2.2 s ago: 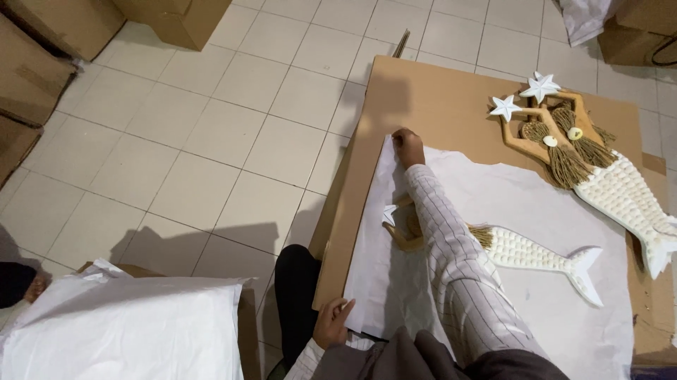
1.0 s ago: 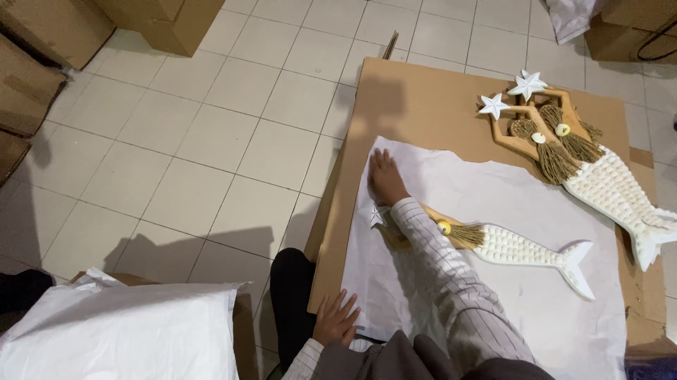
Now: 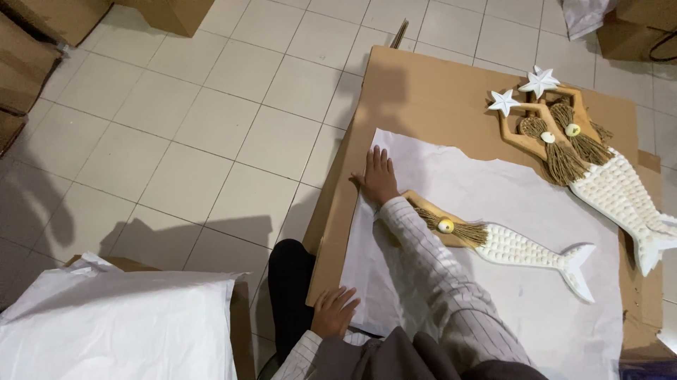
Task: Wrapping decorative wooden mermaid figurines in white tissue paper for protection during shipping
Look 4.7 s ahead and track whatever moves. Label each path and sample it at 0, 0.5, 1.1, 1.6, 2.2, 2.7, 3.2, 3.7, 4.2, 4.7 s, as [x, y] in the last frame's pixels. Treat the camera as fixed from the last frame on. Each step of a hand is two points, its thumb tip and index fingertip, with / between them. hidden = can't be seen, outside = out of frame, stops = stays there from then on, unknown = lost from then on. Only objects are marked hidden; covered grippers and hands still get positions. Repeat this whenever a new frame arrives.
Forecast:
left hand: [356, 307]/[360, 300] [377, 240]/[372, 216] [349, 314]/[332, 288] [340, 301]/[335, 295] [335, 309]/[333, 312] [335, 286]/[331, 282] [338, 299]/[330, 300] [380, 258]/[371, 232] [364, 310]/[353, 278] [349, 302]/[348, 292]
right hand: [351, 172]/[370, 150] [350, 169]/[370, 146] [353, 167]/[372, 144] [361, 160]/[373, 142] [361, 163]/[375, 142] [359, 163]/[374, 142] [358, 163]/[372, 142] [358, 162]/[373, 142] [357, 164]/[371, 144] [376, 152]/[379, 140]

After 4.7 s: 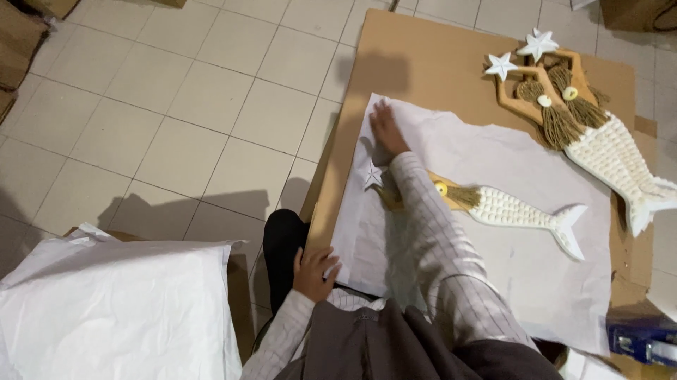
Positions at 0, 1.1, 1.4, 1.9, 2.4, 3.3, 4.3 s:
white tissue paper sheet: [478, 228] [447, 224] [432, 221] [427, 215] stops
wooden mermaid figurine: [481, 204] [457, 196] [444, 193] stops
left hand: [339, 267]/[338, 257] [354, 176]/[345, 155] [332, 173]/[328, 153] [347, 174]/[345, 153] stops
right hand: [365, 118]/[369, 106] [529, 227]/[550, 219] [518, 222]/[537, 213] [546, 252]/[582, 257] [540, 247]/[548, 239] [565, 206]/[582, 211] [552, 182]/[569, 186]

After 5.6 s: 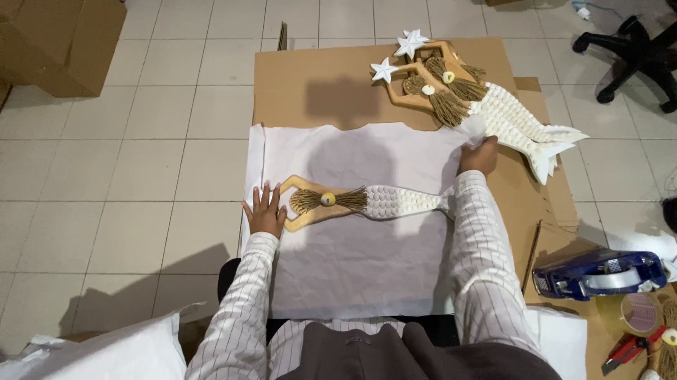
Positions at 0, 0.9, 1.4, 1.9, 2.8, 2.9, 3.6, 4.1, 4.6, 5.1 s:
white tissue paper sheet: [362, 222] [365, 224] [366, 226] [349, 223] [341, 217] [342, 218] [348, 225] stops
left hand: [285, 207]/[279, 186] [287, 210]/[281, 187] [293, 205]/[281, 184] [434, 177]/[424, 162] [446, 126]/[448, 118] [452, 124]/[449, 117] [464, 195]/[460, 188] [462, 199]/[459, 184] [451, 200]/[458, 183] [452, 200]/[459, 182]
right hand: [465, 148]/[484, 142] [461, 195]/[463, 182] [438, 203]/[453, 191] [431, 198]/[447, 189] [441, 204]/[445, 195] [438, 202]/[445, 191] [426, 212]/[437, 201] [478, 283]/[493, 275] [472, 317]/[463, 310] [439, 221]/[466, 209]

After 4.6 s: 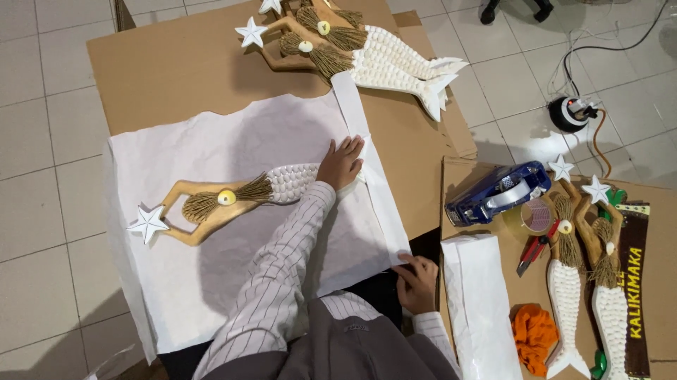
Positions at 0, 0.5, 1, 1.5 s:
right hand: [402, 272]/[392, 267] [350, 187]/[373, 167] [378, 244]/[405, 225] [376, 184]/[385, 161]

